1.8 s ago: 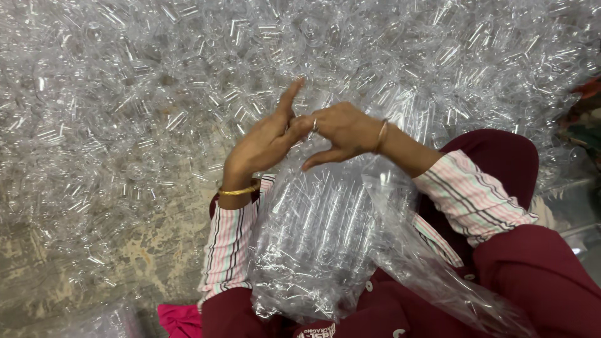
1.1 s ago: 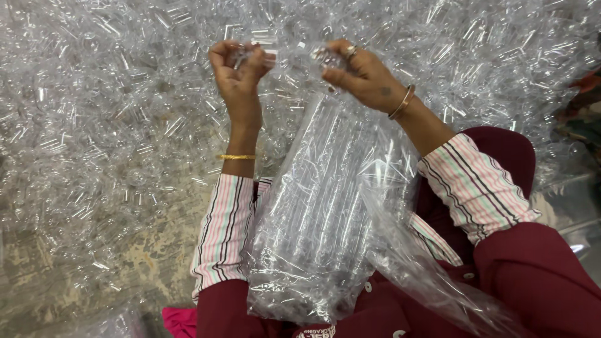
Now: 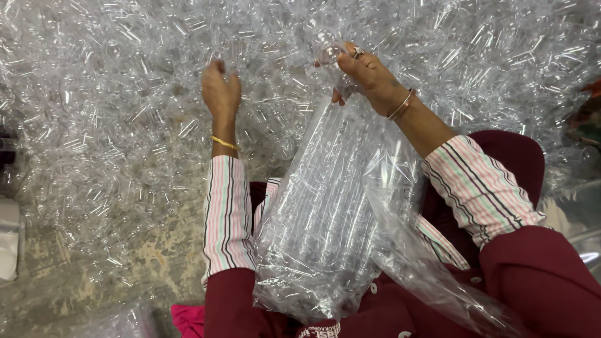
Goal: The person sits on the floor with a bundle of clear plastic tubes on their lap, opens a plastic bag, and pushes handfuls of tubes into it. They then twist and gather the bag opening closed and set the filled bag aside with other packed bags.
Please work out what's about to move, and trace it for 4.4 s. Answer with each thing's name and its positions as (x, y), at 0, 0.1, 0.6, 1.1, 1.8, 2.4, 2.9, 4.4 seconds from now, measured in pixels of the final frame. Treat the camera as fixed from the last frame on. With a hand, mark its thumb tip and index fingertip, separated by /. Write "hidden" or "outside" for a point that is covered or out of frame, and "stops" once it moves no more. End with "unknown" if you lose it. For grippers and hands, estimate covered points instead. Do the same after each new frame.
handful of clear plastic tubes: (332, 56) (332, 60) (339, 65) (347, 58) (348, 59) (326, 65) (347, 57) (269, 156)
left hand: (241, 63)/(228, 53) (255, 88)/(235, 64) (269, 66)/(273, 49) (282, 97)/(266, 92) (281, 80)/(252, 39) (278, 99)/(286, 65) (285, 101)/(257, 73) (173, 173)/(127, 109)
right hand: (340, 58)/(324, 71) (340, 62)/(321, 74) (361, 46)/(321, 55) (371, 36)/(328, 44) (370, 40)/(328, 48) (336, 60)/(320, 75) (367, 34)/(327, 44) (326, 171)/(321, 125)

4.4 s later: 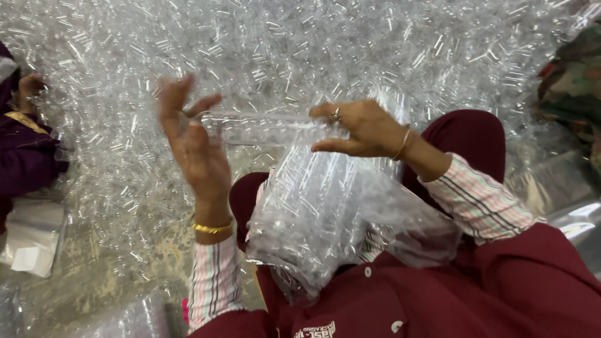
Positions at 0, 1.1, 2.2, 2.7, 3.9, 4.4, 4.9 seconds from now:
handful of clear plastic tubes: (268, 129) (311, 214) hidden hidden hidden hidden hidden
handful of clear plastic tubes: hidden hidden hidden hidden (327, 95) (335, 101) (337, 82)
left hand: (195, 125)/(167, 83) (285, 251)/(261, 222) (187, 216)/(183, 212) (234, 177)/(251, 179) (325, 113)/(324, 72) (313, 125)/(287, 60) (300, 81)/(287, 71)
right hand: (316, 147)/(314, 114) (387, 207)/(344, 179) (285, 263)/(263, 248) (363, 92)/(373, 63) (334, 121)/(339, 46) (326, 125)/(322, 93) (323, 95)/(327, 85)

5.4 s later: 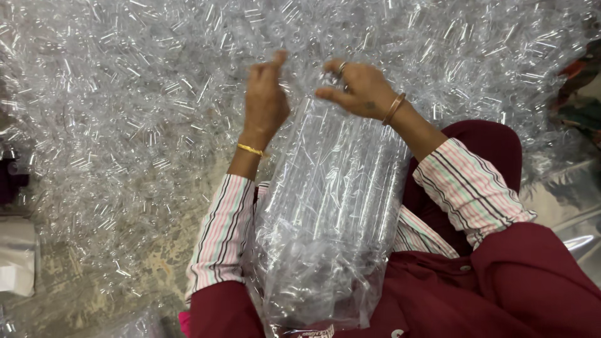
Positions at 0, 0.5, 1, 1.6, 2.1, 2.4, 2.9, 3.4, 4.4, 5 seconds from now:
handful of clear plastic tubes: (329, 81) (326, 69) (323, 77) (312, 76) (326, 79) (328, 78) (327, 76) (326, 86) (337, 74) (317, 90)
left hand: (274, 86)/(283, 51) (257, 107)/(261, 95) (266, 94)/(262, 89) (247, 73)/(215, 50) (247, 113)/(228, 93) (253, 120)/(240, 105) (251, 117)/(235, 109) (302, 87)/(280, 64) (305, 95)/(255, 35) (324, 108)/(299, 76)
right hand: (317, 94)/(327, 72) (323, 82)/(316, 60) (315, 93)/(317, 72) (319, 88)/(310, 77) (325, 80)/(315, 79) (327, 78)/(317, 75) (328, 77)/(320, 77) (343, 63)/(303, 76) (358, 53)/(317, 63) (336, 78)/(303, 98)

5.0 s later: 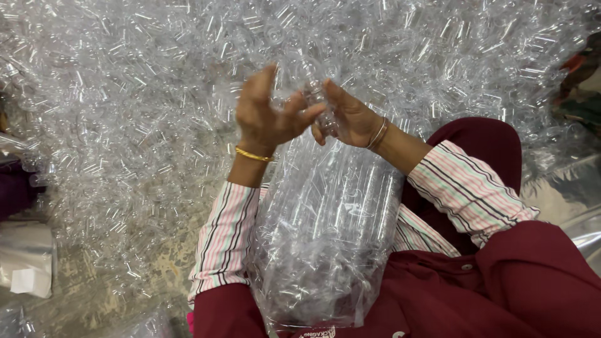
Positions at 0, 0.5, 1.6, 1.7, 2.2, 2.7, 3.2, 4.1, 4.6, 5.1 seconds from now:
clear plastic bag of tubes: (329, 211) (329, 211) (329, 211) (329, 211) (329, 211) (329, 211) (329, 211) (329, 211) (328, 196) (331, 197)
handful of clear plastic tubes: (315, 92) (365, 57) (330, 68) (320, 76) (325, 84) (261, 115) (271, 170) (272, 250) (270, 234) (274, 230)
left hand: (322, 110)/(295, 79) (304, 68)/(295, 50) (245, 81)/(256, 38) (263, 87)/(291, 51) (240, 84)/(244, 57) (217, 109)/(231, 81) (253, 203)/(243, 177) (268, 276)/(244, 259) (305, 211)/(279, 208) (306, 209)/(287, 198)
right hand: (334, 80)/(303, 101) (391, 27)/(347, 39) (344, 56)/(315, 64) (328, 75)/(311, 76) (344, 64)/(309, 84) (306, 135)/(306, 145) (305, 157)/(291, 140) (318, 233)/(260, 228) (274, 290)/(226, 287) (278, 297)/(230, 303)

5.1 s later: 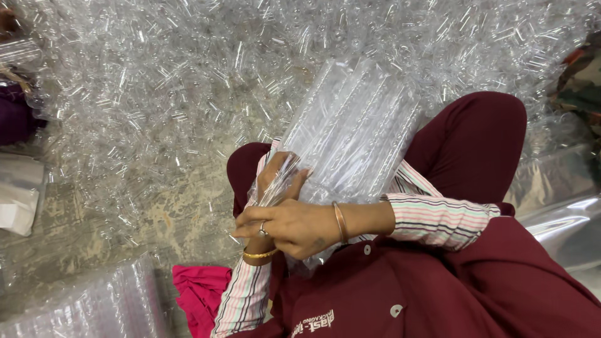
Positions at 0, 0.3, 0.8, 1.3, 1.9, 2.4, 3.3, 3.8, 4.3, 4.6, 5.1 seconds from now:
handful of clear plastic tubes: hidden hidden hidden hidden (349, 44) (328, 53) (341, 48) (316, 56) (334, 60) (332, 57) (349, 45)
left hand: (311, 171)/(294, 159) (284, 190)/(284, 164) (202, 136)/(211, 147) (266, 78)/(259, 71) (255, 52)/(255, 40) (307, 56)/(300, 43) (297, 82)/(307, 62) (312, 63)/(311, 37) (261, 69)/(246, 46) (269, 81)/(260, 80) (290, 67)/(284, 46)
right hand: (277, 241)/(231, 235) (291, 255)/(241, 255) (369, 54)/(367, 29) (368, 77)/(373, 49) (336, 60)/(345, 37) (322, 69)/(321, 40) (348, 35)/(326, 42) (325, 64)/(317, 57) (335, 51)/(324, 64) (335, 47)/(321, 59) (372, 23)/(331, 36)

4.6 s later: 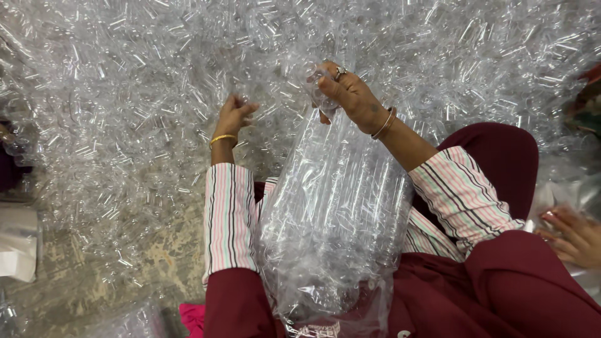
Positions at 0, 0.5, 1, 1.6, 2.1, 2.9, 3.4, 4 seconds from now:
handful of clear plastic tubes: (321, 87) (338, 73) (339, 70) (334, 79) (337, 84) (277, 153) (277, 291) (283, 258)
left hand: (257, 100)/(248, 98) (277, 89)/(268, 66) (231, 101)/(218, 85) (250, 85)/(223, 53) (268, 87)/(261, 62) (268, 191)/(259, 161) (239, 289)/(241, 262) (274, 297)/(252, 267)
right hand: (323, 79)/(309, 87) (363, 48)/(318, 65) (362, 47)/(319, 67) (352, 52)/(315, 68) (359, 55)/(317, 77) (280, 132)/(258, 138) (348, 239)/(334, 238) (326, 268)/(284, 256)

